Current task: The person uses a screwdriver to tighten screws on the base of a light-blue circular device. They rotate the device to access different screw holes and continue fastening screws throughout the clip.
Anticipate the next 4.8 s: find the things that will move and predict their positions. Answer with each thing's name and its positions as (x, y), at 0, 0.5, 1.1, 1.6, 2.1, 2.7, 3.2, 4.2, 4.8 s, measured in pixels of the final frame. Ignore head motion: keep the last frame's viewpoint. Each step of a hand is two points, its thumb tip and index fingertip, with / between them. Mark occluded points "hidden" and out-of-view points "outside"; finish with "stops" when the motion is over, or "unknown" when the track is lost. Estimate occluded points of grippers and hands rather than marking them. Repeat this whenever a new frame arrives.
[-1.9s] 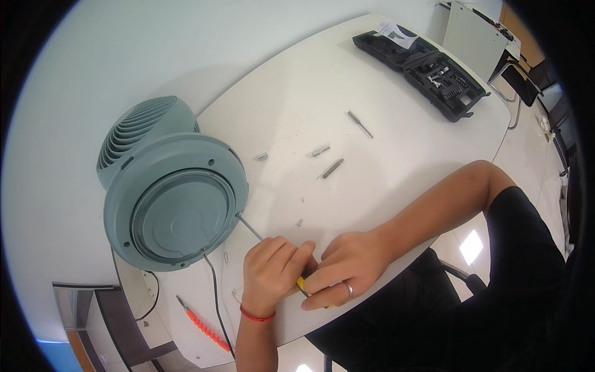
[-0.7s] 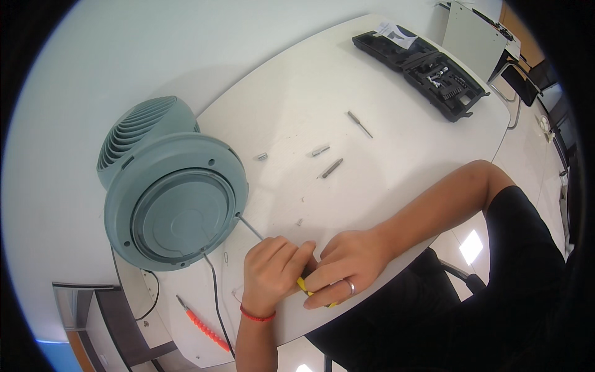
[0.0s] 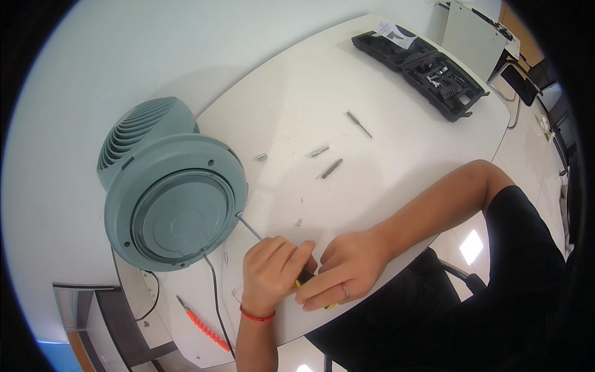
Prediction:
right hand: (319, 303)/(305, 308) (318, 301)/(310, 308) (318, 304)/(306, 311) (317, 299)/(307, 310) (319, 305)/(316, 300) (320, 297)/(320, 295) (318, 296)/(321, 288) (316, 296)/(315, 294) (322, 297)/(322, 292)

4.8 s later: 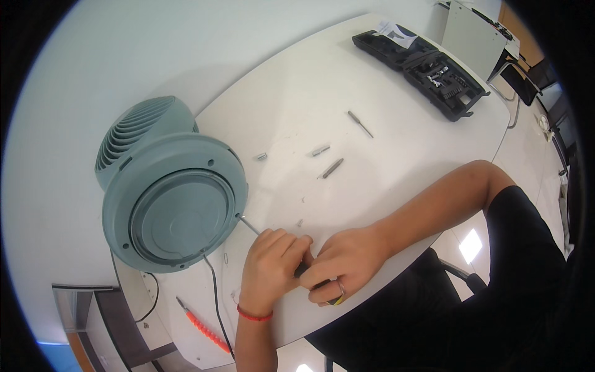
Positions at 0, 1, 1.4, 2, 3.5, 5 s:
black and yellow screwdriver: (297, 267) (296, 271) (298, 272) (296, 273) (313, 274) (298, 280)
small metal screw: hidden hidden hidden hidden (273, 196) (256, 220)
left hand: (308, 259)/(307, 246) (310, 265)/(311, 249) (312, 265)/(313, 249) (312, 266)/(313, 251) (316, 265)/(324, 249) (264, 220)/(254, 212)
right hand: (323, 297)/(324, 293) (322, 304)/(323, 295) (322, 306)/(322, 296) (320, 304)/(321, 295) (324, 307)/(323, 303) (330, 325)/(323, 332)

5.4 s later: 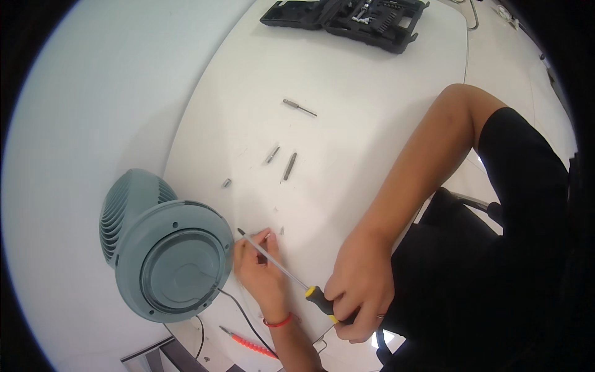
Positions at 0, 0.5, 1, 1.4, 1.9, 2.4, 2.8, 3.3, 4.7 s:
black and yellow screwdriver: (308, 291) (268, 280) (290, 289) (285, 304) (204, 346) (194, 335) (187, 354) (191, 350) (184, 351)
left hand: (269, 236)/(265, 234) (266, 240)/(265, 233) outside outside outside outside (264, 362)/(236, 339) (228, 368)/(194, 326) (220, 357)/(190, 325)
right hand: (344, 325)/(339, 341) (324, 317)/(319, 327) (342, 312)/(344, 325) (337, 310)/(339, 321) (256, 341)/(258, 359) (245, 326)/(240, 354) (237, 341)/outside (239, 323)/outside (225, 342)/outside

